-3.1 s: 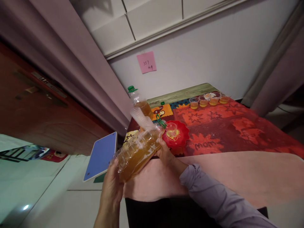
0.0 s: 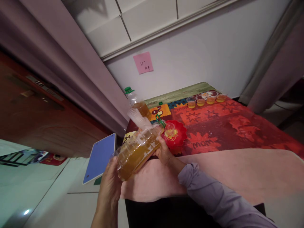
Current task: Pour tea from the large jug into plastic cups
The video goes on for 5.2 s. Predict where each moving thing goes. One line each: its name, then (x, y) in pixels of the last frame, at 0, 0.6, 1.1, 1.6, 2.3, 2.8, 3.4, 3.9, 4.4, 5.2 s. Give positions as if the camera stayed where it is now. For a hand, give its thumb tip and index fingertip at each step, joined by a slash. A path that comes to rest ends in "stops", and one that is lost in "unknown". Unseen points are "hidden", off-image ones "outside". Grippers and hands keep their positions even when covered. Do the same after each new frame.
left hand: (119, 155)/(122, 151) (119, 154)/(123, 151) (120, 154)/(124, 151) (120, 154)/(123, 151) (120, 154)/(124, 151) (120, 154)/(124, 149) (120, 154)/(124, 151) (122, 161)/(128, 155) (146, 171)/(121, 149) (141, 165)/(120, 149)
right hand: (159, 136)/(150, 136) (159, 136)/(150, 135) (159, 136)/(151, 136) (159, 136)/(150, 136) (159, 136)/(151, 135) (160, 136)/(150, 135) (159, 136)/(151, 135) (154, 147)/(150, 132) unknown

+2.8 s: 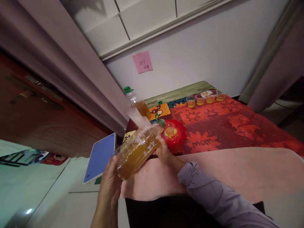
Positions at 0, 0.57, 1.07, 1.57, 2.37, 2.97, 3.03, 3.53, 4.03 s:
small clear plastic cup: (169, 129) (169, 129) (169, 129) (169, 129) (168, 131) (169, 127) (170, 123) (182, 104) (182, 104)
left hand: (120, 153)/(123, 149) (120, 154)/(123, 150) (121, 160)/(127, 155) (146, 170)/(121, 148) (141, 164)/(120, 148) (141, 162)/(120, 147) (141, 162)/(120, 147) (142, 160)/(121, 146) (142, 160)/(122, 145)
right hand: (159, 135)/(150, 134) (158, 136)/(150, 134) (153, 147)/(150, 132) unknown

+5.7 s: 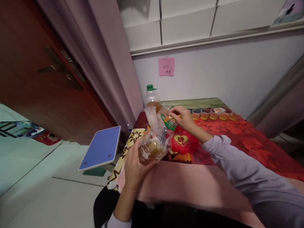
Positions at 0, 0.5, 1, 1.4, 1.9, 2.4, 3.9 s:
large clear tea jug with green handle: (155, 144) (154, 142) (156, 142) (155, 142) (161, 142) (157, 150) (153, 151)
small clear plastic cup: (165, 113) (180, 136) (181, 135) (181, 135) (184, 135) stops
left hand: (158, 160)/(138, 140) (156, 158)/(138, 138) (157, 157)/(140, 137) (158, 158)/(140, 138) (161, 159)/(145, 136) (120, 158)/(129, 153) (129, 152)/(128, 150)
right hand: (170, 114)/(169, 116) (184, 139)/(183, 140) (180, 140)/(183, 127) (180, 137)/(185, 126) (174, 143)/(167, 130) (177, 143)/(171, 129) (176, 143)/(168, 137)

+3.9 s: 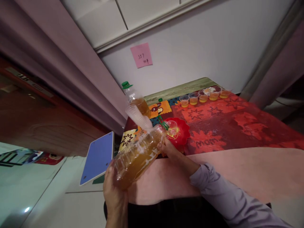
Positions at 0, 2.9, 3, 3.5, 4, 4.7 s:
left hand: (113, 165)/(114, 161) (115, 161)/(116, 158) stops

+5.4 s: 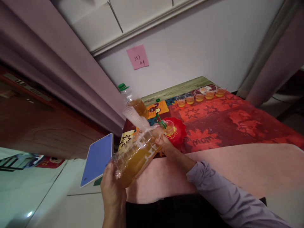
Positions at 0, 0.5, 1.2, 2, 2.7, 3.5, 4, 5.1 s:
large clear tea jug with green handle: (137, 156) (139, 152) (139, 146) (138, 146) (137, 147) (139, 149) (138, 149) (136, 150)
small clear plastic cup: (169, 129) (169, 129) (169, 129) (168, 126) (171, 103) (173, 104) hidden (172, 104)
left hand: (113, 160)/(115, 159) (115, 163)/(121, 156) (144, 163)/(121, 143) (142, 162)/(121, 144) (142, 161)/(122, 144) (144, 165)/(122, 147) (145, 164)/(121, 147) (145, 168)/(119, 149)
right hand: (154, 139)/(151, 133) (154, 150)/(153, 129) (144, 166)/(144, 138) (165, 133)/(166, 120) (165, 104)/(170, 98) (168, 104)/(173, 101) (154, 104)/(155, 102) unknown

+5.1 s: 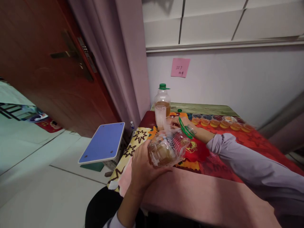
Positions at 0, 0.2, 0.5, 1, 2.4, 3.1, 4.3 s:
large clear tea jug with green handle: (168, 147) (167, 147) (167, 147) (164, 145) (168, 143) (162, 154) (157, 154)
small clear plastic cup: hidden hidden (182, 110) (190, 139) (193, 140) stops
left hand: (172, 169)/(150, 139) (171, 169)/(150, 139) (171, 167)/(150, 139) (169, 163)/(149, 138) (167, 158)/(152, 135) (158, 179)/(139, 149) (150, 173)/(132, 149)

